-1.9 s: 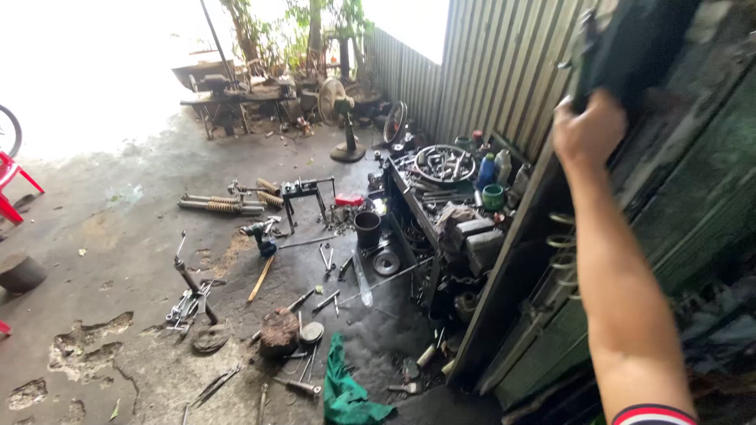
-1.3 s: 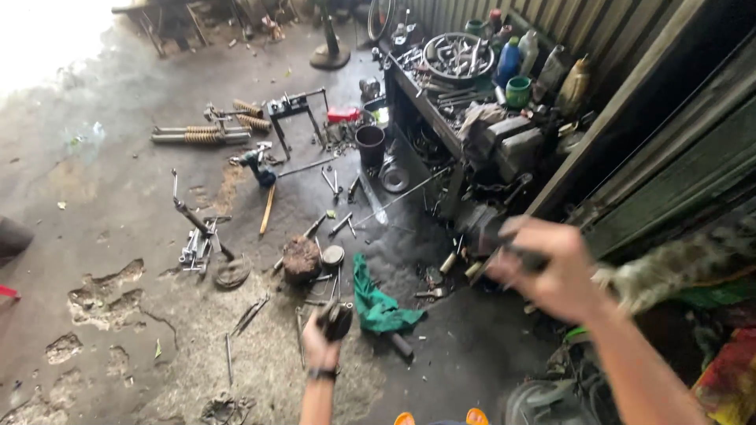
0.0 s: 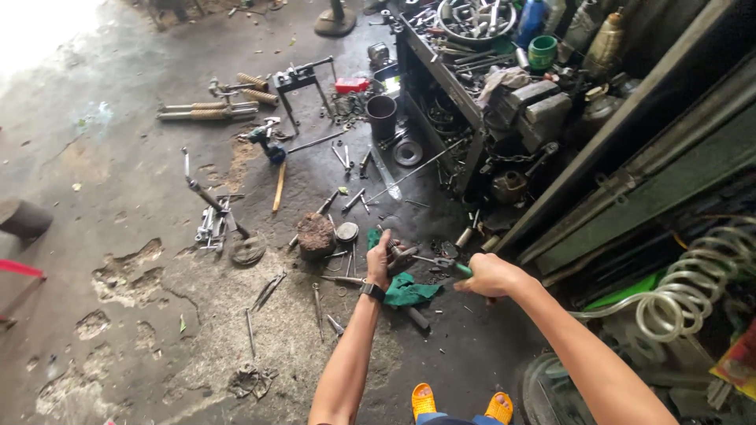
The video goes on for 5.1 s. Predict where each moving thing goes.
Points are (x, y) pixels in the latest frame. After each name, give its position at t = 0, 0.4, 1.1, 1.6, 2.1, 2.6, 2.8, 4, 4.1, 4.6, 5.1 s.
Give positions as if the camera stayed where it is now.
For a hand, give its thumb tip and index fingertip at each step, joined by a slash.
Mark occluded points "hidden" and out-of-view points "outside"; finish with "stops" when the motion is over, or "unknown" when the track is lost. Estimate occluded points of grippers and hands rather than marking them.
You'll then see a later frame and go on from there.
green-handled air blow gun with coiled hose: (458, 269) (453, 272) (452, 297) (445, 302) (434, 286) (435, 290) (432, 288) (430, 288) (428, 286) (447, 293) (439, 298)
metal crankshaft half: (399, 255) (396, 260) (396, 267) (378, 271) (371, 262) (377, 265) (377, 266) (379, 267) (379, 268) (382, 270) (386, 281)
left hand: (385, 232)/(396, 242) (392, 239)/(397, 248) (386, 246)/(392, 247) (375, 258)/(373, 256) (376, 258)/(373, 249) (377, 265)/(378, 254) (378, 268)/(380, 257) (383, 277)/(387, 262) (384, 276)/(387, 262) (374, 265)/(372, 259) (367, 264)/(370, 261)
right hand: (456, 288)/(480, 289) (455, 294)/(475, 296) (457, 323)/(479, 327) (446, 322)/(468, 329) (435, 305)/(447, 302) (437, 307)/(445, 302) (435, 307)/(445, 301) (436, 306)/(453, 298) (436, 306)/(453, 298) (446, 314)/(466, 316) (443, 318)/(463, 320)

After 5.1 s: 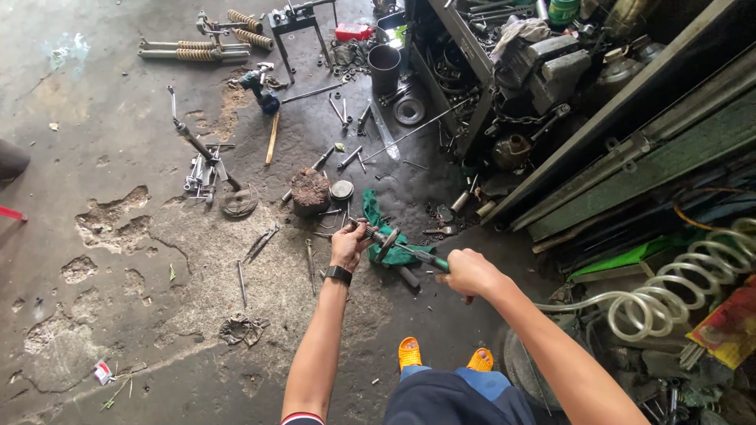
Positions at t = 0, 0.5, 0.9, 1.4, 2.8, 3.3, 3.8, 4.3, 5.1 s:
green-handled air blow gun with coiled hose: (435, 261) (433, 261) (430, 260) (434, 276) (430, 252) (428, 251) (430, 253) (419, 237) (458, 312)
metal crankshaft half: (380, 241) (381, 242) (379, 240) (378, 239) (372, 217) (373, 218) (375, 218) (387, 237) (377, 335)
left hand: (362, 222)/(365, 220) (372, 222)/(369, 218) (375, 221)/(370, 219) (366, 220)/(369, 219) (379, 233)/(386, 220) (380, 232)/(385, 218) (384, 231)/(387, 218) (385, 233)/(389, 222) (369, 315)/(377, 316)
right hand: (437, 281)/(457, 283) (432, 281)/(457, 287) (429, 281)/(454, 278) (437, 298)/(458, 300) (434, 273)/(452, 269) (436, 271)/(451, 267) (436, 273)/(454, 267) (425, 259)/(443, 254) (453, 333)/(463, 341)

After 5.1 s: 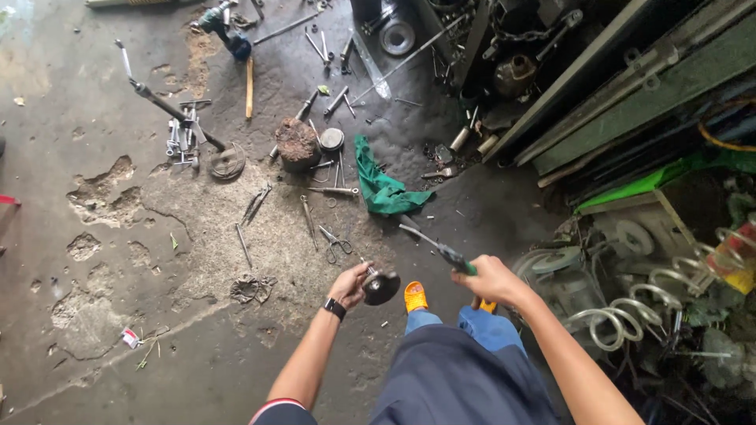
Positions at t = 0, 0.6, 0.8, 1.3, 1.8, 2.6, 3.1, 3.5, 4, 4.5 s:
green-handled air blow gun with coiled hose: (456, 259) (443, 261) (438, 249) (436, 227) (437, 236) (434, 246) (452, 199) (453, 199) (457, 191) (454, 192)
metal crankshaft half: (378, 283) (391, 240) (388, 231) (384, 208) (384, 195) (384, 198) (395, 197) (396, 201) stops
left hand: (368, 265)/(376, 265) (382, 228)/(385, 229) (380, 215)/(382, 216) (380, 191)/(380, 195) (377, 182)/(349, 156) (380, 185)/(358, 157) (394, 193)/(388, 161) (398, 196)/(394, 167) (400, 198)/(399, 169) (389, 199)/(398, 171)
right hand: (452, 279)/(463, 287) (447, 277)/(463, 275) (441, 266)/(459, 262) (436, 249)/(457, 244) (439, 252)/(457, 250) (445, 260)/(458, 253) (446, 221)/(475, 228) (451, 223)/(478, 230) (459, 218)/(486, 218) (457, 218)/(486, 220)

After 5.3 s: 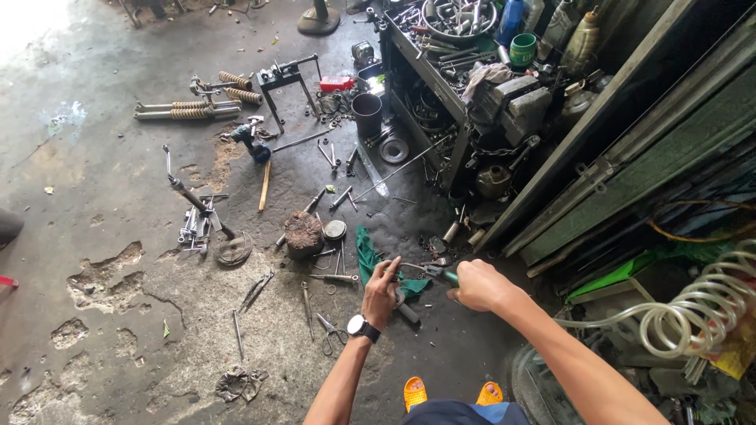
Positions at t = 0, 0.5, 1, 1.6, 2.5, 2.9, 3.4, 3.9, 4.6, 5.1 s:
green-handled air blow gun with coiled hose: (443, 274) (439, 278) (443, 291) (435, 290) (454, 298) (496, 302) (466, 266) (460, 259) (477, 237) outside
metal crankshaft half: (395, 288) (400, 293) (386, 279) (385, 283) (398, 278) (408, 256) (397, 235) (393, 232) (391, 233) (395, 258)
left hand: (393, 281)/(398, 256) (393, 279)/(392, 257) (374, 265)/(370, 265) (374, 260)/(374, 264) (383, 258)/(385, 259) (399, 242)/(397, 236) (408, 244)/(410, 230) (405, 240)/(406, 228) (398, 239)/(397, 228) unknown
right hand: (449, 297)/(468, 290) (444, 299)/(465, 298) (448, 312)/(468, 313) (438, 312)/(458, 307) (458, 320)/(475, 320) (504, 317)/(511, 312) (466, 283)/(486, 284) (461, 277)/(482, 277) (477, 254)/(482, 244) outside

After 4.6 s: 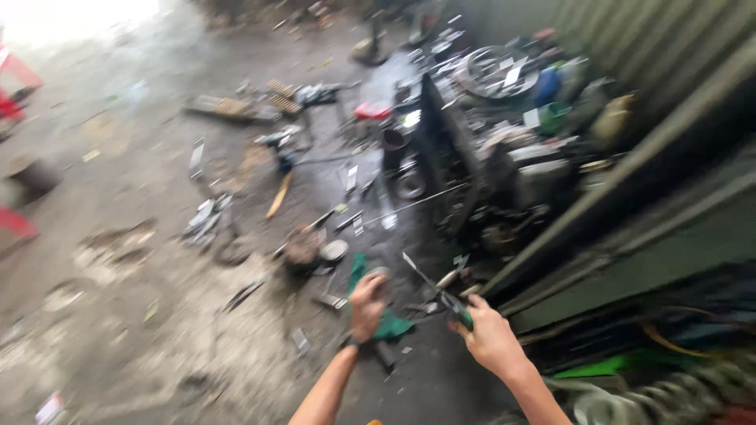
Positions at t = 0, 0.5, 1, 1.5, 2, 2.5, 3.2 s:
green-handled air blow gun with coiled hose: (456, 308) outside outside hidden hidden hidden hidden
metal crankshaft half: (377, 281) (375, 307) (373, 334) (460, 366) (499, 395) (483, 402) outside
right hand: (454, 325)/(462, 316) outside (674, 120)/(688, 134) (488, 393)/(466, 344) (532, 403)/(471, 348) (546, 424)/(468, 362) outside

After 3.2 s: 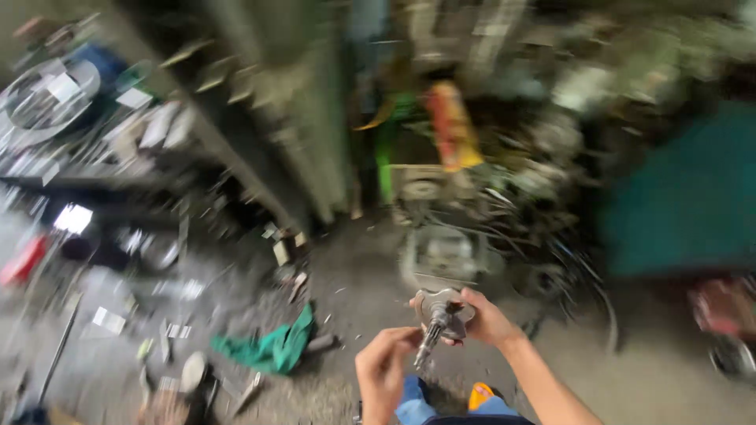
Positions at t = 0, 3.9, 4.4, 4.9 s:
metal crankshaft half: (441, 318) hidden hidden (738, 300)
right hand: (472, 287)/(425, 301) outside outside outside

